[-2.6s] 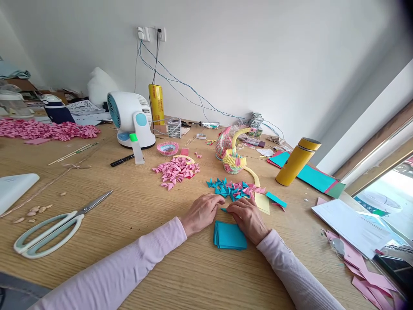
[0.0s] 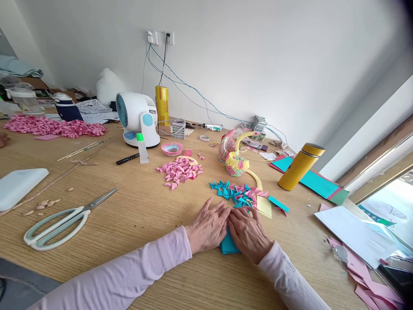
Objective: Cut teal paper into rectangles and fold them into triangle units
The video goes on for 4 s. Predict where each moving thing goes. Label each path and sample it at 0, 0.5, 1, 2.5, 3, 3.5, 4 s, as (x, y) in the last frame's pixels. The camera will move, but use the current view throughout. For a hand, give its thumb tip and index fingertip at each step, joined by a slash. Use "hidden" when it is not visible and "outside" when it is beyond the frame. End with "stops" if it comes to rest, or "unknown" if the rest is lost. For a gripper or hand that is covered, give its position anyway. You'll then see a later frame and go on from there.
teal paper rectangle: hidden hidden hidden (232, 230) (232, 228) (237, 217) (230, 226)
left hand: (228, 223)/(233, 209) (227, 214)/(231, 202) (226, 210)/(231, 203) (224, 210)/(230, 204) (225, 208)/(231, 201) (232, 214)/(239, 204) (223, 201)/(229, 204)
right hand: (230, 220)/(224, 220) (230, 213)/(224, 207) (233, 212)/(227, 213) (226, 241)/(225, 217) (229, 236)/(226, 215) (240, 217)/(236, 203) (237, 225)/(231, 220)

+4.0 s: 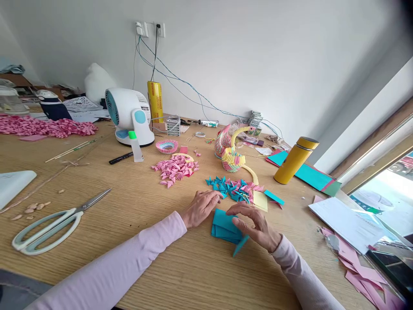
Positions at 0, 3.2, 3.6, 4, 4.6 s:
white-handled scissors: (71, 213) (155, 175) (236, 208) (234, 223) (235, 225)
teal paper rectangle: (241, 246) (247, 263) stops
teal paper rectangle: (226, 221) hidden (201, 200) (201, 202) (202, 205)
left hand: (219, 197)/(225, 199) (207, 190)/(212, 187) (202, 183)/(209, 185) (198, 178)/(213, 187) (199, 178)/(215, 189)
right hand: (233, 220)/(227, 215) (145, 193)/(157, 188) (245, 206)/(231, 224) (242, 219)/(228, 244) (245, 222)/(229, 246)

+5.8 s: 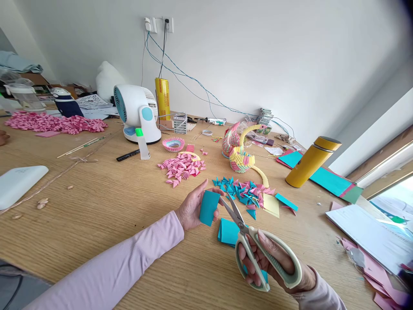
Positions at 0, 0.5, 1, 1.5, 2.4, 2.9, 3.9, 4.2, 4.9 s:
white-handled scissors: (248, 235) (249, 235) (248, 236) (248, 238) (244, 241) (239, 245) (239, 244) (239, 244) (242, 238)
left hand: (207, 180)/(223, 193) (207, 181)/(224, 194) (208, 180)/(224, 193) (209, 181)/(223, 192) (209, 183)/(217, 183) (214, 184)/(218, 183) (217, 186)/(221, 184) stops
right hand: (256, 231)/(238, 256) (257, 231)/(239, 257) (258, 232)/(239, 258) (255, 233)/(239, 258) (250, 238)/(236, 267) (244, 241)/(234, 274) (244, 239)/(235, 272) (245, 239)/(235, 271) (248, 233)/(233, 257)

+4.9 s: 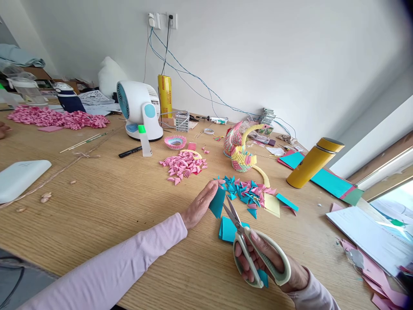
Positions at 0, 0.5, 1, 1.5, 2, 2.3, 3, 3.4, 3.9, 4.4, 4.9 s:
white-handled scissors: (244, 236) (250, 232) (254, 234) (256, 240) (253, 238) (251, 237) (287, 214) (286, 214) (284, 214) stops
teal paper rectangle: (217, 201) (221, 206) (225, 206) (225, 209) (229, 215) (227, 215) (239, 203) (245, 221) (244, 227) stops
left hand: (217, 185)/(224, 182) (229, 200)/(226, 182) (228, 201)/(228, 203) (228, 206)/(228, 209) (231, 213)/(234, 213) (232, 214)/(234, 214) (243, 203)/(237, 200) (250, 222)/(247, 215) (236, 252)/(249, 215) (233, 248)/(245, 214) (229, 227)/(240, 214)
right hand: (250, 231)/(235, 254) (257, 227)/(240, 249) (264, 229)/(242, 248) (264, 233)/(252, 266) (263, 235)/(245, 264) (258, 234)/(245, 261) (292, 210)/(278, 226) (291, 209)/(278, 224) (289, 209)/(275, 225) (291, 209)/(277, 225) (280, 218)/(272, 231)

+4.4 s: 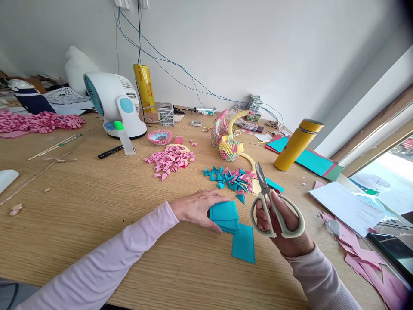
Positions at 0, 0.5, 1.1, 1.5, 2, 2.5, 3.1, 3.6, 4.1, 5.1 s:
white-handled scissors: (267, 197) (264, 199) (248, 210) (247, 211) (254, 203) (269, 197) (268, 198) (270, 196) (261, 196) (258, 197)
teal paper rectangle: (224, 211) (222, 213) (227, 208) (218, 230) stops
teal paper rectangle: hidden hidden hidden (229, 210) (233, 212) (240, 204) (234, 203) (236, 201) (230, 208) (229, 205)
left hand: (221, 235)/(232, 201) (217, 216)/(227, 202) (219, 206)/(223, 198) (218, 206)/(221, 198) (218, 206)/(219, 199) (233, 210)/(232, 183) (229, 201)/(225, 190) (232, 214)/(228, 183) (235, 220)/(238, 192) (227, 194)/(225, 196)
right hand: (272, 191)/(259, 207) (261, 201)/(255, 213) (238, 223)/(242, 220) (237, 221)/(242, 220) (245, 219)/(248, 215) (252, 209)/(255, 204) (251, 207)/(254, 204) (252, 207)/(255, 202) (244, 209)/(246, 205) (242, 206)/(245, 204)

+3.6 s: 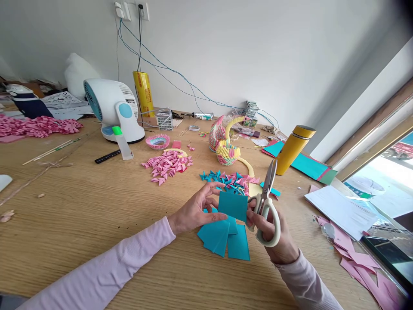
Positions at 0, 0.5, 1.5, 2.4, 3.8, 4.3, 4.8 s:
white-handled scissors: (265, 201) (256, 201) (253, 201) (247, 204) (256, 200) (253, 200) (243, 205)
teal paper rectangle: (232, 206) (226, 213) (225, 210) (222, 213) (231, 199) (229, 200) (215, 202)
left hand: (228, 219)/(224, 187) (231, 224)/(234, 197) (223, 199)/(221, 201) (222, 201)/(223, 201) (221, 200)/(224, 207) (225, 206)/(225, 205) (225, 205)/(216, 207)
right hand: (247, 211)/(250, 207) (240, 214)/(242, 210) (238, 210)/(241, 209) (233, 215)/(234, 213) (242, 205)/(243, 202) (239, 206)/(240, 205) (227, 212)/(228, 212)

